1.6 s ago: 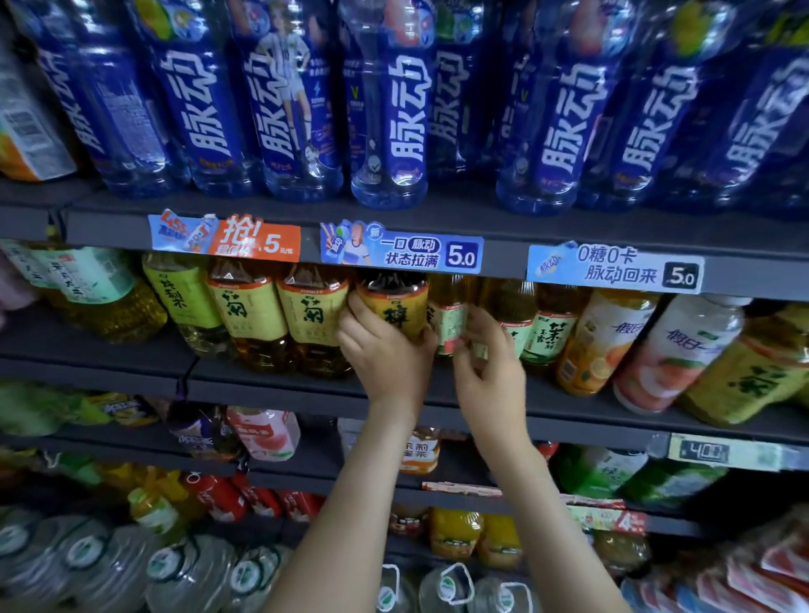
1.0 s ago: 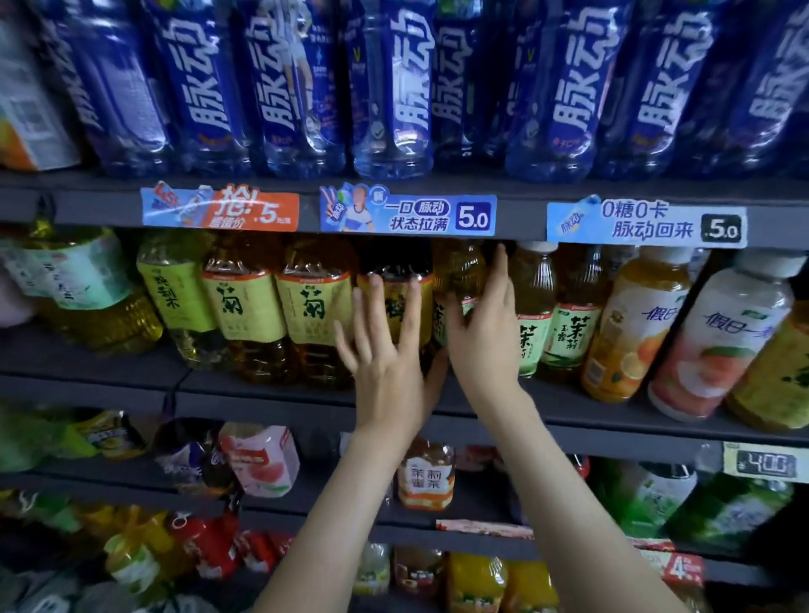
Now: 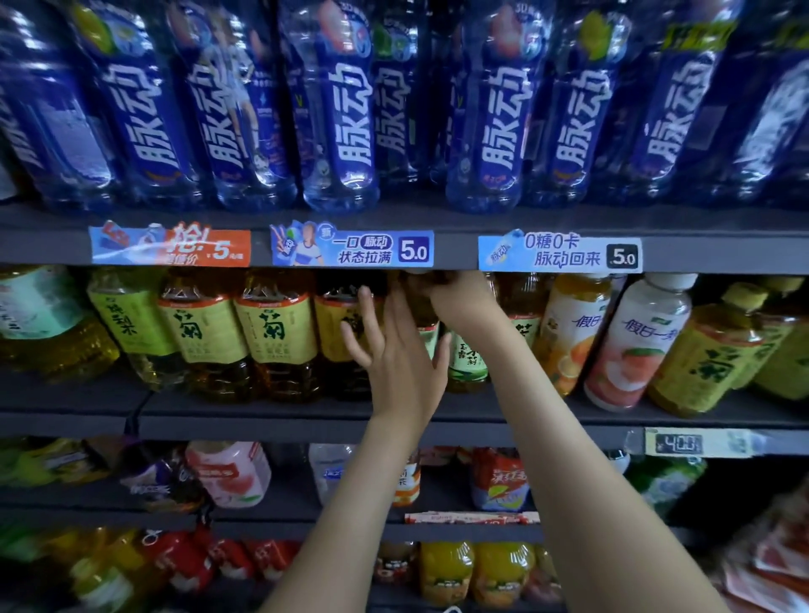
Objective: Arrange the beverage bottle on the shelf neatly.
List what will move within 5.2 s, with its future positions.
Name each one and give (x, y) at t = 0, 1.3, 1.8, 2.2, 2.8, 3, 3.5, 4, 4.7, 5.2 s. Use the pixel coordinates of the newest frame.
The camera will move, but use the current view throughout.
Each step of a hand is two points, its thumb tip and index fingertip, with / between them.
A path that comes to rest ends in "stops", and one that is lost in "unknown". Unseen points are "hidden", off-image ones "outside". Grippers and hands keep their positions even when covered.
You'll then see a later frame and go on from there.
jasmine tea bottle with pale green label: (423, 322) (416, 347) stops
red iced tea bottle with red cap: (501, 478) (501, 478) (501, 478) (501, 478) (501, 478) (501, 478) (501, 478) (505, 456) (669, 542) (718, 576)
jasmine honey tea bottle with orange and white label: (407, 480) (407, 480) (407, 480) (407, 480) (407, 480) (407, 480) (393, 459) stops
left hand: (441, 331)/(390, 289) (585, 383)/(543, 352) (674, 407)/(653, 388) (495, 517)/(480, 499) (333, 517)/(301, 496) (355, 474)/(304, 452) (409, 490)/(375, 468) (451, 502)/(431, 477) (569, 498)/(551, 469) (632, 482)/(569, 442)
right hand: (415, 276)/(416, 256) (595, 369)/(638, 356) (689, 428)/(688, 410) (518, 524)/(518, 511) (384, 533)/(422, 502) (366, 481)/(422, 454) (443, 475)/(502, 473) (471, 458)/(542, 454) (632, 560)/(703, 529) (684, 572)/(722, 558)

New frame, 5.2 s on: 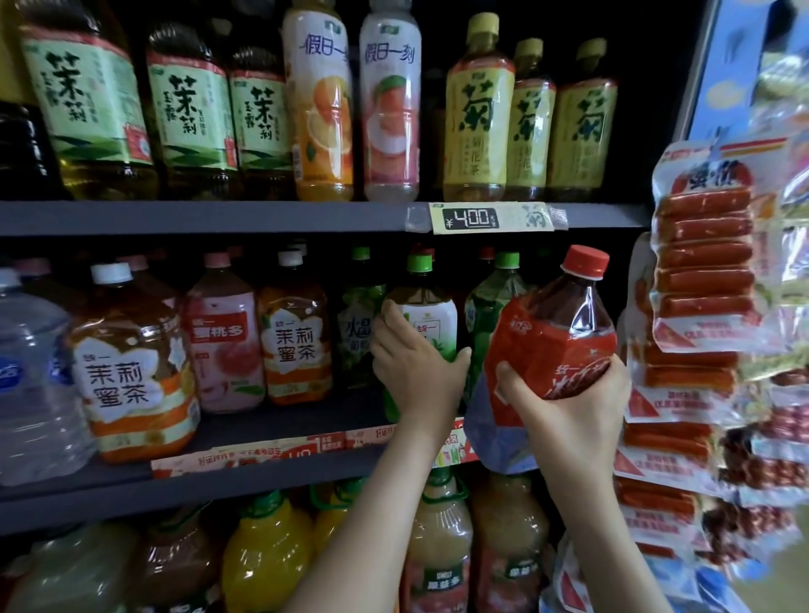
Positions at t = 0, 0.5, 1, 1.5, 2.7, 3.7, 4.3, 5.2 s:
red iced tea bottle with red cap: (546, 360) (576, 397) (506, 420) (462, 415) outside hidden hidden hidden
green grape drink bottle: (499, 316) (499, 316) (499, 316) (499, 316) hidden (504, 329) (531, 332) (348, 335)
left hand: (469, 346)/(384, 305) (483, 341)/(417, 305) (490, 378)/(462, 359) (499, 462)/(453, 390) outside (464, 362)/(458, 349) (405, 391)/(386, 353) (362, 372)/(312, 343)
right hand: (500, 358)/(546, 338) (523, 391)/(566, 383) (479, 410)/(513, 405) (433, 407)/(469, 391) outside (478, 347)/(551, 314) (483, 355)/(569, 328) (383, 338)/(457, 308)

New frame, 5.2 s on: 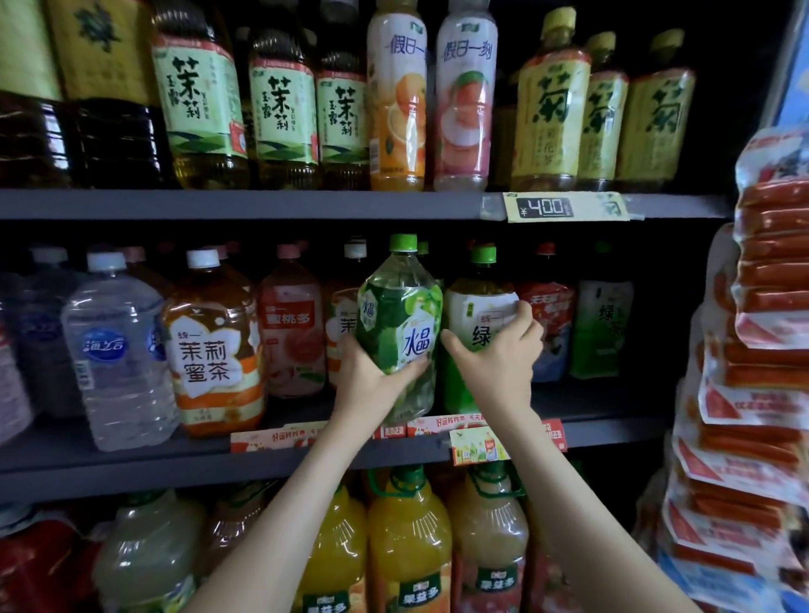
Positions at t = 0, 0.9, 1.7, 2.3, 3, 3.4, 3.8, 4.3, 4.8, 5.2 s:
red iced tea bottle with red cap: hidden hidden outside outside (570, 353) (517, 335) (506, 334) (501, 341) stops
green tea bottle with white and green label: (480, 331) (595, 338) (612, 339) stops
green grape drink bottle: (399, 331) (417, 341) (398, 326) (398, 326) (398, 326) (418, 329) (420, 326) (429, 330) stops
left hand: (428, 360)/(377, 332) (453, 357)/(419, 336) outside/(586, 595) outside (586, 368)/(531, 294) (438, 358)/(398, 303) (449, 370)/(385, 322) (410, 356)/(364, 318) (200, 377)/(161, 335) (207, 366)/(158, 324)
right hand: (448, 328)/(522, 300) (566, 324)/(642, 303) outside/(574, 605) outside (551, 394)/(577, 334) (503, 357)/(541, 309) (501, 346)/(512, 321) (477, 355)/(534, 318) (215, 366)/(279, 320) (156, 341)/(233, 311)

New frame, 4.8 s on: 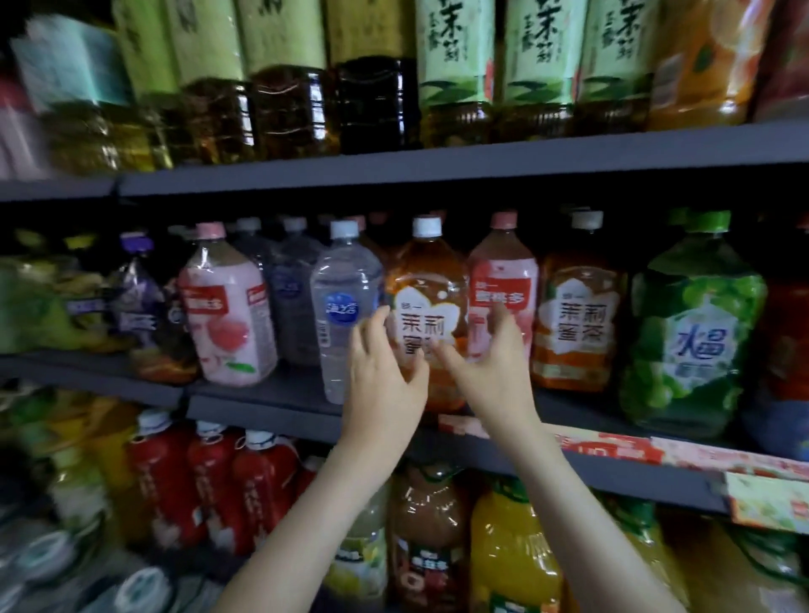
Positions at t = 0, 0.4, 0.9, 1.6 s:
jasmine honey tea bottle with orange and white label: (427, 316) (425, 316) (566, 331) (553, 331)
left hand: (418, 351)/(386, 304) (423, 340)/(380, 292) (552, 329)/(502, 276) (294, 321)/(254, 295)
right hand: (431, 341)/(490, 298) (387, 310)/(445, 284) (539, 317)/(597, 285) (367, 344)/(417, 294)

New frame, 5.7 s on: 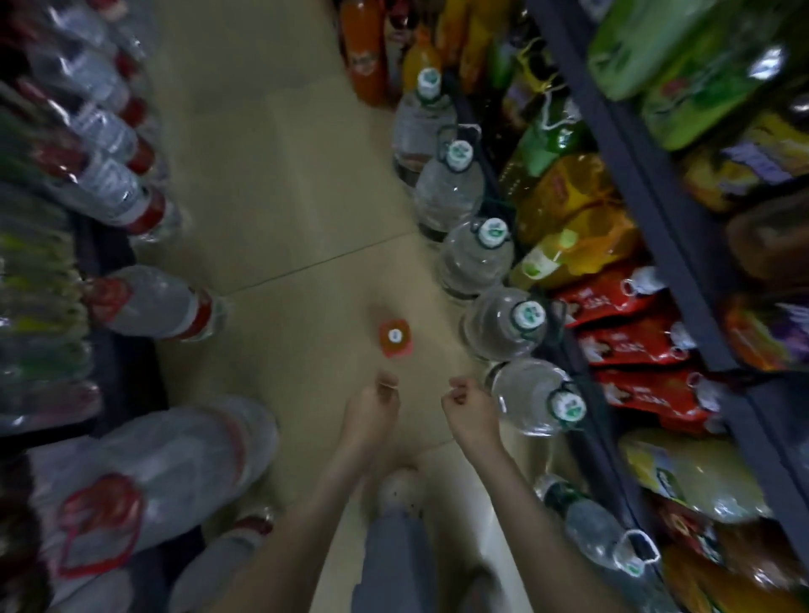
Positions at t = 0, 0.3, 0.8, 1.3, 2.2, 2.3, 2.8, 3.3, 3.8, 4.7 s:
peach juice bottle with white cap and pink label: (394, 336) (394, 336) (390, 328) (386, 309) outside outside outside outside outside outside
left hand: (394, 396)/(400, 386) (369, 349)/(375, 343) (357, 323)/(363, 317) (368, 330)/(392, 298) outside outside outside outside outside outside
right hand: (452, 399)/(448, 386) (413, 349)/(415, 335) (385, 332)/(400, 317) (375, 316)/(390, 310) outside outside outside outside outside outside

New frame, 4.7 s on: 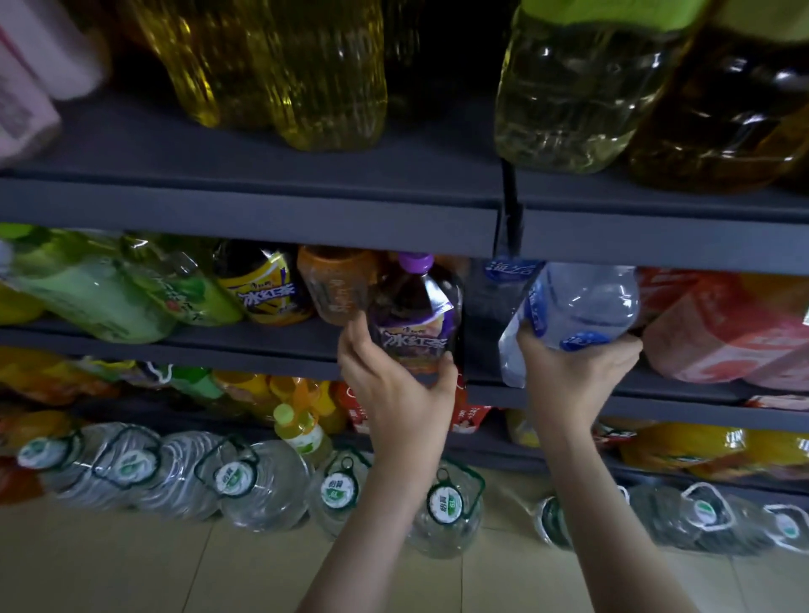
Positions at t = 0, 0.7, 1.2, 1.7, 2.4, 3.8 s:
clear drink bottle with blue logo: (569, 316) (513, 323) (502, 330) stops
purple iced tea bottle with purple cap: (415, 319) (420, 317) hidden hidden outside outside
pink peach drink bottle with red label: (19, 107) (19, 107) (19, 107) (19, 107) (7, 83) outside
left hand: (446, 357)/(364, 313) (473, 341)/(375, 297) unknown
right hand: (522, 326)/(595, 327) (463, 384)/(546, 330) unknown

